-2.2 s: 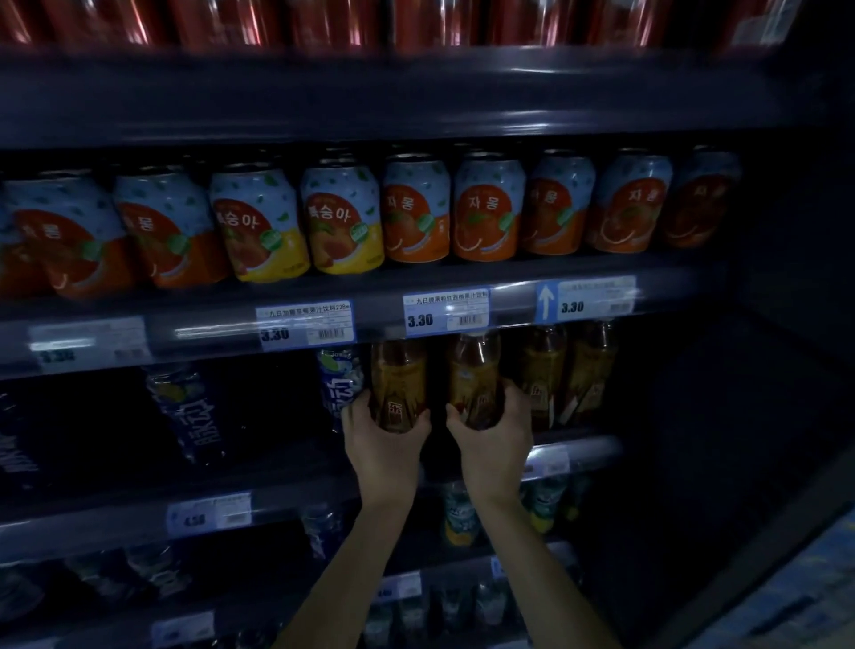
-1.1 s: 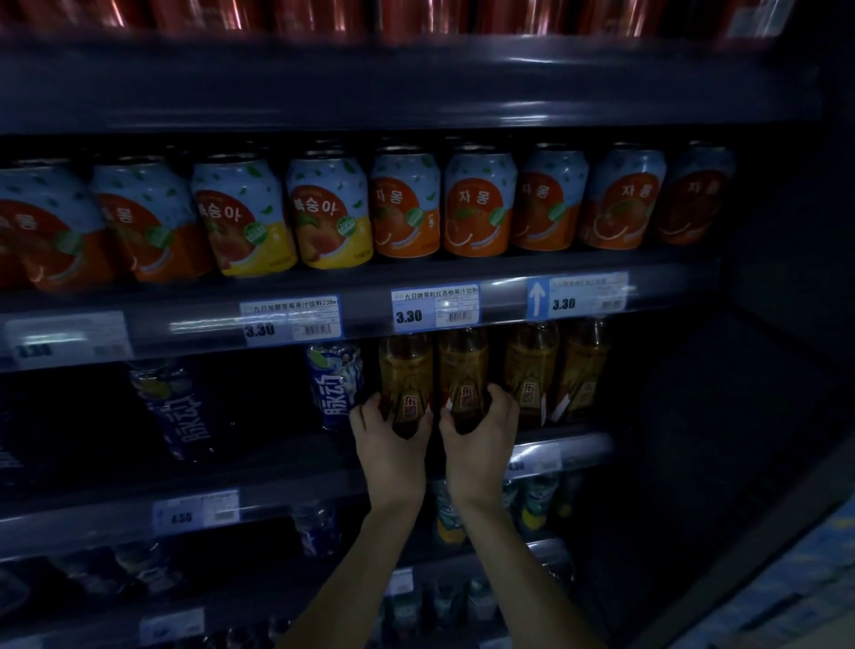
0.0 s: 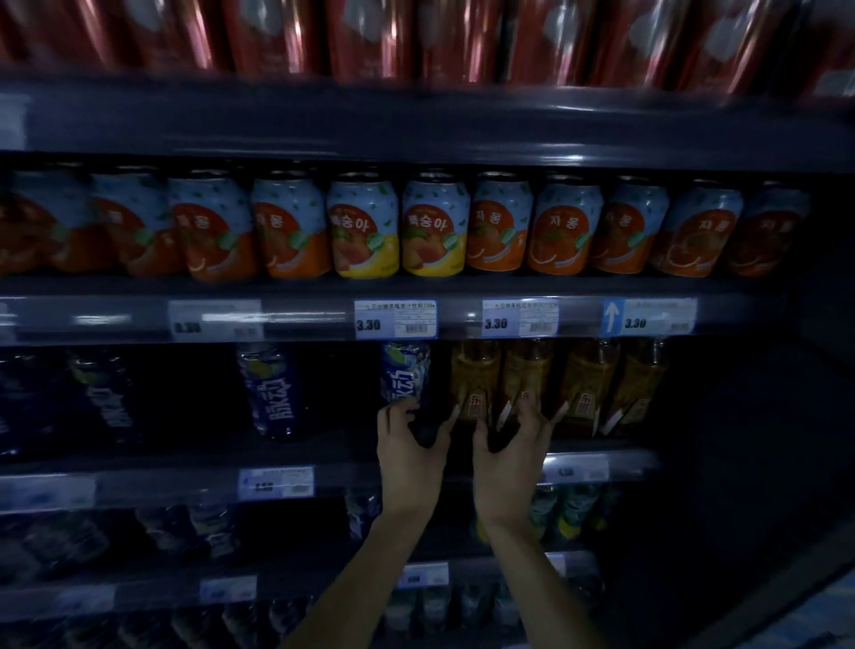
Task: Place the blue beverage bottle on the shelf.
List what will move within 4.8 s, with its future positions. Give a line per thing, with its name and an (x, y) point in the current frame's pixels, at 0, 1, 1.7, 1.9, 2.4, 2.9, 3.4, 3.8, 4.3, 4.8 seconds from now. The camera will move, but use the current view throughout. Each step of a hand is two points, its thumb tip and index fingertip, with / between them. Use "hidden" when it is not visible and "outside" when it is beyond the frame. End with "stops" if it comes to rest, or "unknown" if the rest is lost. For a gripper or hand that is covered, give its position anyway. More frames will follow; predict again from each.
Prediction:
blue bottle with yellow fruit label: (104, 395) (104, 395) (132, 391) (132, 390) (153, 391) (157, 391) (157, 391) (161, 394) (156, 397) (147, 396)
blue bottle with yellow fruit label: (271, 391) (271, 391) (280, 384) (278, 384) (226, 385) (206, 386) (210, 388) stops
left hand: (448, 423)/(422, 400) (119, 424)/(80, 409) (132, 410)/(102, 392) (132, 411)/(103, 393) (152, 413)/(124, 394) (156, 413)/(129, 395) (155, 416)/(130, 399) (155, 421)/(136, 405) (154, 427)/(126, 406) (220, 459)/(200, 434)
right hand: (484, 419)/(519, 396) (236, 415)/(286, 388) (253, 405)/(291, 388) (250, 405)/(289, 389) (201, 408)/(242, 389) (180, 411)/(230, 389) (185, 416)/(239, 396) (191, 422)/(254, 398) (195, 424)/(255, 393) (293, 414)/(331, 387)

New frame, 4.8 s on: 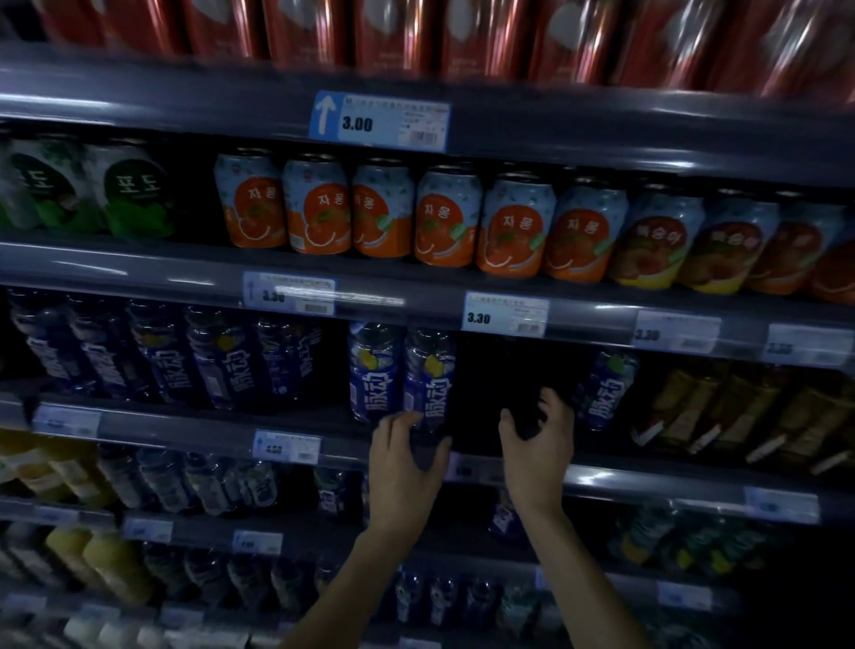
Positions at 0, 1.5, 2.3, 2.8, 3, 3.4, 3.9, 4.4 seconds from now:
blue bottle with green lime label: (605, 389) (604, 382) (605, 400) (577, 428) (556, 450) (482, 524) (433, 540) (435, 502)
left hand: (447, 440)/(426, 413) (527, 471)/(501, 445) (454, 508)/(433, 474) (412, 534)/(393, 498) (394, 550)/(375, 513) (353, 574)/(336, 538) (354, 566)/(342, 527) (356, 562)/(344, 532)
right hand: (505, 407)/(539, 385) (574, 396)/(622, 381) (561, 414)/(621, 412) (535, 450)/(596, 435) (514, 478)/(568, 467) (445, 555)/(499, 535) (406, 566)/(443, 547) (417, 518)/(445, 509)

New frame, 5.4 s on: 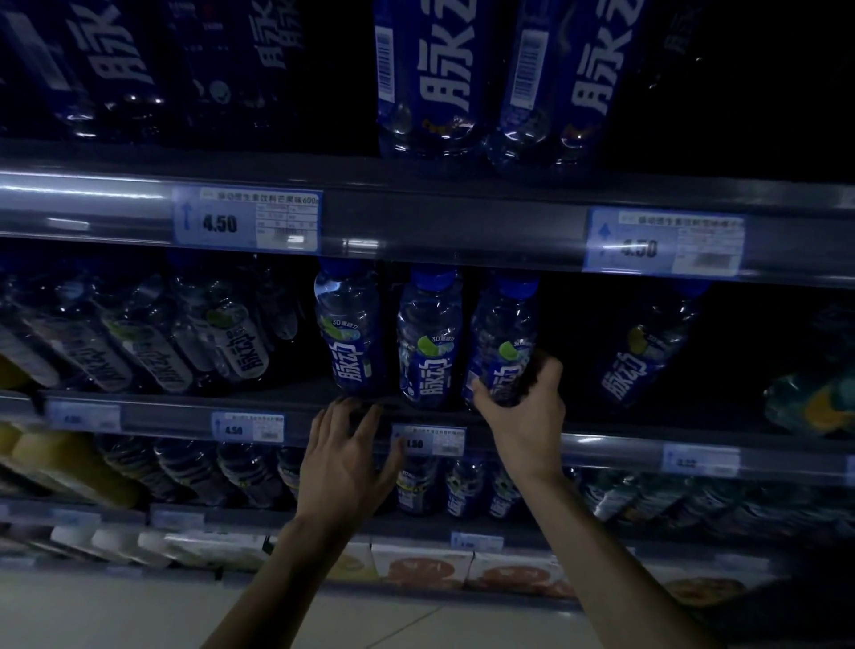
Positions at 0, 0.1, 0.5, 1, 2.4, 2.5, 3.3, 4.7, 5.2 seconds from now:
blue bottle with yellow fruit label: (648, 344) (648, 344) (648, 344) (647, 351) (673, 379) (678, 390) outside outside outside
left hand: (397, 444)/(375, 414) (396, 442)/(374, 413) (411, 434)/(386, 401) (557, 465)/(532, 419) (586, 459)/(552, 407) (586, 454)/(551, 400) (682, 254)/(605, 161) (585, 282)/(544, 178) (573, 262)/(526, 173)
right hand: (474, 380)/(516, 353) (474, 380)/(516, 351) (486, 381)/(527, 348) (607, 372)/(656, 358) (632, 412)/(702, 378) (636, 429)/(708, 391) (852, 248)/outside (688, 39)/outside (674, 36)/outside

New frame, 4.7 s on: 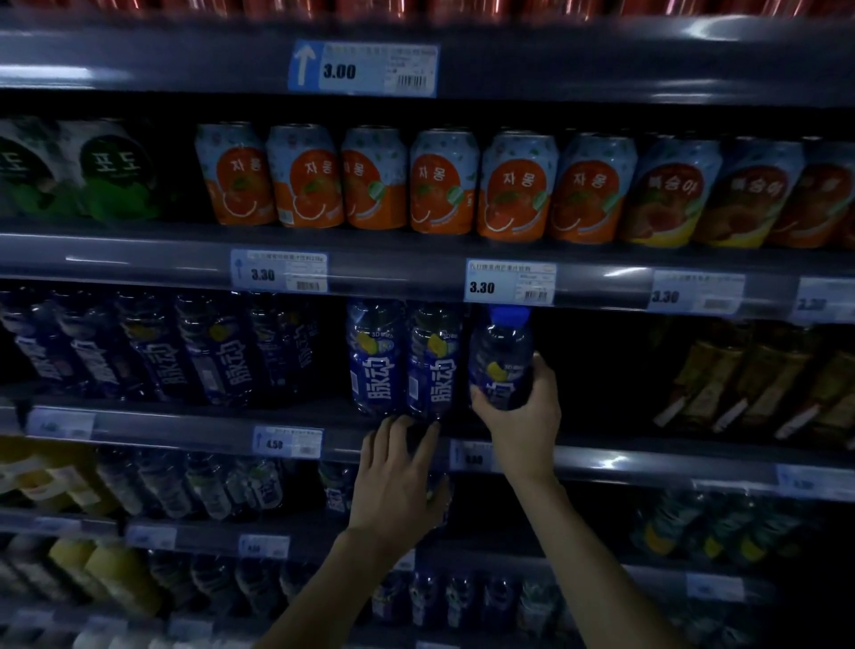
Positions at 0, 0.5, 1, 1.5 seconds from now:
left hand: (443, 481)/(428, 426) (435, 473)/(420, 423) (429, 468)/(415, 416) (428, 466)/(414, 414)
right hand: (472, 386)/(520, 348) (472, 378)/(516, 342) (471, 393)/(510, 374) (472, 395)/(511, 370)

